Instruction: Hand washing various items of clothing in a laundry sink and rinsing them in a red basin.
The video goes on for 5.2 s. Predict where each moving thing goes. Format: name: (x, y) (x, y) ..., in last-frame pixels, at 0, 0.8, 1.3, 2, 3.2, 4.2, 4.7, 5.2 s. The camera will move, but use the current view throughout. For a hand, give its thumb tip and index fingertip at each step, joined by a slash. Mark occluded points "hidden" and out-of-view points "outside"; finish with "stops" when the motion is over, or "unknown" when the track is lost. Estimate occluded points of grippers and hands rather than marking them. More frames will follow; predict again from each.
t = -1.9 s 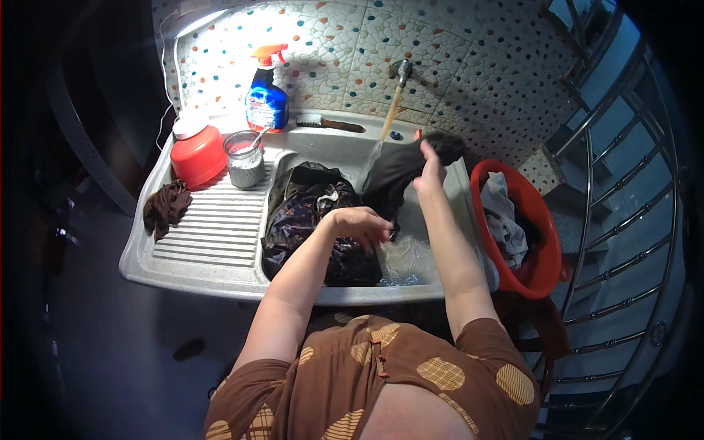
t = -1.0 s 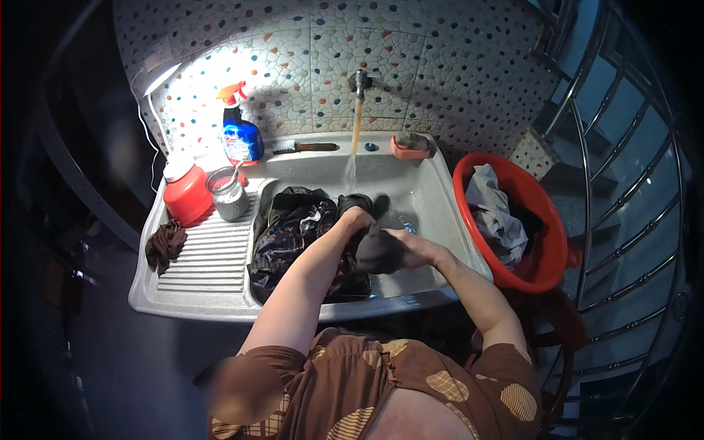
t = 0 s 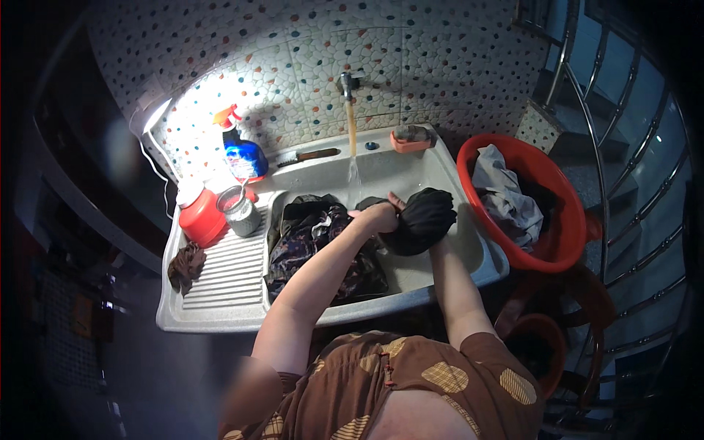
plain black garment: (416, 222) (410, 219) (393, 224) (409, 243) (408, 239) (421, 225) (350, 199) (361, 221)
left hand: (390, 220)/(383, 222) (354, 196)/(400, 201) (348, 186)/(358, 187) (380, 220)/(372, 208) (415, 205)/(387, 182) (416, 252)/(404, 221) (346, 185)/(335, 167) (331, 196)/(332, 199)
right hand: (391, 204)/(427, 209) (402, 200)/(396, 205) (388, 209)/(383, 213) (376, 204)/(380, 198) (376, 236)/(380, 202) (416, 197)/(420, 197) (407, 197)/(404, 197) (394, 202)/(389, 203)

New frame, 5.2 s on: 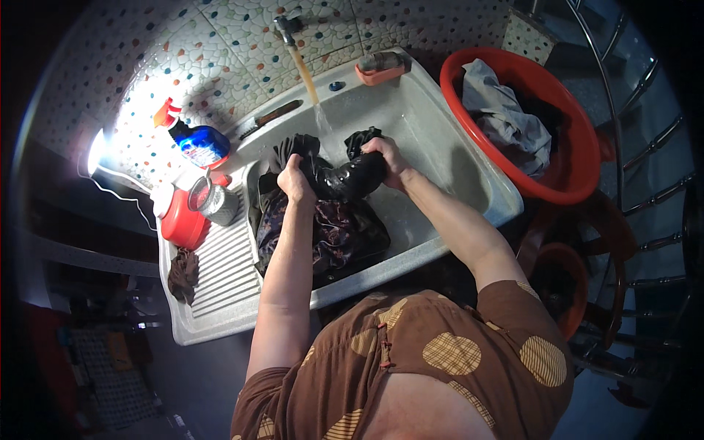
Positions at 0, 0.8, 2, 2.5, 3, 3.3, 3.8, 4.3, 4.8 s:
plain black garment: (339, 174) (324, 179) (340, 149) (554, 245) (594, 331) (545, 300) (545, 300) hidden hidden
dark jacket with patterned lining: (328, 229) (328, 229) (328, 229) (328, 229) (328, 229) (328, 229) (328, 229) (328, 229) (283, 232)
left hand: (298, 156)/(300, 159) (332, 179)/(319, 180) (339, 191)/(324, 148) (393, 175)/(397, 115) (282, 171)/(289, 167) (290, 171)/(296, 167) (256, 184)/(261, 179) (248, 210)/(252, 212) (282, 239)/(273, 235)
right hand: (368, 146)/(363, 149) (338, 246)/(313, 227) (357, 145)/(343, 119) (606, 231)/(601, 193) (610, 323)/(625, 307) (565, 294)/(577, 281) (571, 231)/(578, 214) (339, 220)/(323, 200) (315, 171)/(314, 161)

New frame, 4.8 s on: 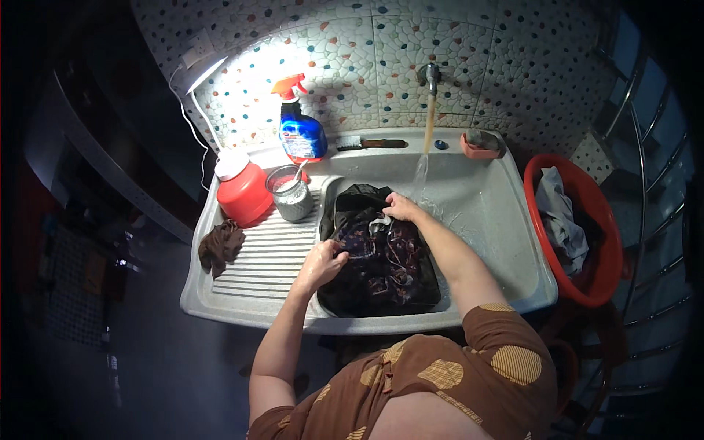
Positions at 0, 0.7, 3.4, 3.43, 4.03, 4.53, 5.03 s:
dark jacket with patterned lining: (376, 253) (384, 252) (449, 172) (447, 175) (428, 248) (416, 256) (418, 256)
left hand: (347, 258)/(337, 250) (386, 274)/(378, 266) outside outside (399, 204)/(384, 195) (401, 221)/(391, 197) (408, 212)/(397, 187)
right hand: (387, 209)/(388, 199) (438, 235)/(432, 233) (584, 31)/(577, 30) (575, 46)/(568, 45) (447, 186)/(451, 176) (412, 220)/(421, 197) (415, 214)/(428, 194)

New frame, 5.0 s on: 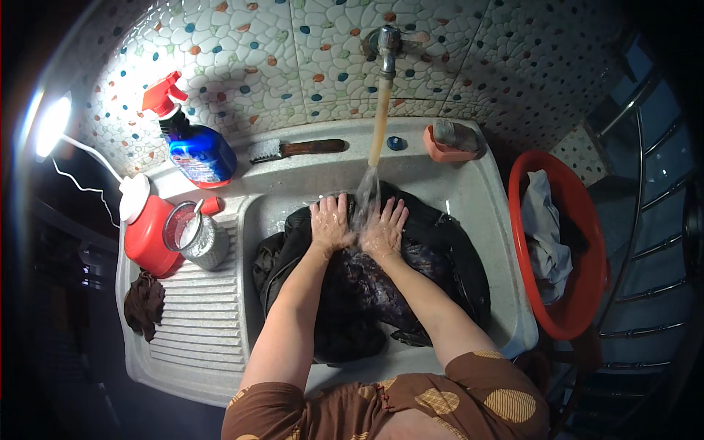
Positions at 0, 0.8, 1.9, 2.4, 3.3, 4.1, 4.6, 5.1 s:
dark jacket with patterned lining: (372, 275) (368, 285) (362, 290) (362, 279) (370, 289) (378, 288) (367, 293) (363, 292)
left hand: (356, 225)/(340, 195) (358, 275)/(330, 221) (323, 239)/(323, 216) (343, 227)/(329, 212) (309, 230)/(308, 235) (398, 278)/(365, 259) (321, 269)/(314, 255) (402, 330)/(384, 307)
right hand: (366, 226)/(381, 200) (376, 218)/(389, 194) (339, 282)/(352, 269) (344, 218)/(356, 202) (404, 226)/(399, 236) (354, 262)/(350, 251) (382, 263)/(378, 252) (443, 251)/(426, 232)

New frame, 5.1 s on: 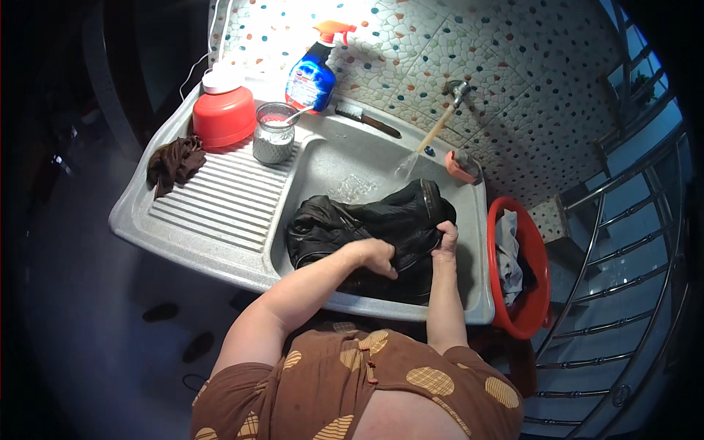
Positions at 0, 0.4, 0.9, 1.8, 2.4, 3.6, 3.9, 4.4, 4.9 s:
dark jacket with patterned lining: (372, 236) (378, 243) (392, 243) (375, 249) (384, 253) (382, 251) (390, 257) (380, 247) (433, 190)
left hand: (396, 272)/(382, 256) (383, 250)/(383, 195) (406, 260)/(414, 222) (260, 150)/(241, 149) (314, 137)/(306, 141) (449, 217)/(486, 210) (393, 170)/(440, 197) (350, 246)/(339, 213) (382, 226)/(375, 148)
right hand: (439, 225)/(431, 209) (416, 237)/(408, 219) (424, 243)/(420, 215) (382, 231)/(405, 198) (384, 234)/(404, 201) (379, 233)/(399, 198) (380, 233)/(400, 198) (397, 215)/(400, 207) (535, 96)/(522, 83)

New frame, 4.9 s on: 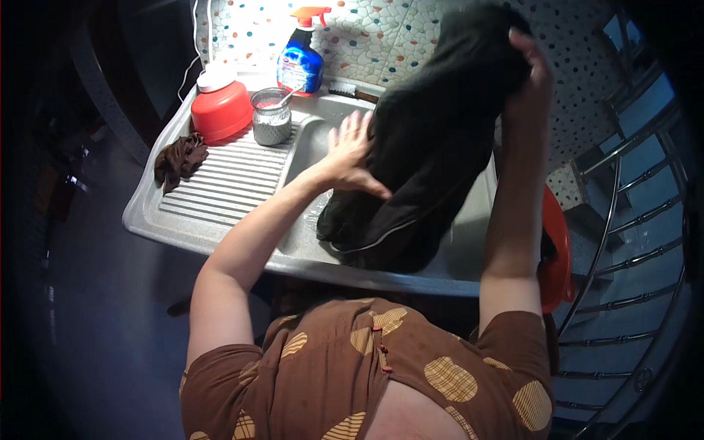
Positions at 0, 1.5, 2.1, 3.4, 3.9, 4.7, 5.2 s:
dark jacket with patterned lining: (424, 154) (427, 136) (405, 173) (381, 191) (307, 179) (274, 191) (271, 195)
left hand: (380, 198)/(367, 121) (414, 140)/(380, 108) (367, 220)/(369, 163) (352, 151)/(378, 148) (236, 155)/(252, 132) (193, 186)/(223, 163) (236, 215)/(189, 170)
right hand: (514, 42)/(499, 32) (507, 30)/(485, 27) (462, 127)/(442, 100) (403, 217)/(405, 194) (329, 152)/(321, 133) (275, 145)/(271, 120) (270, 154)/(284, 139)

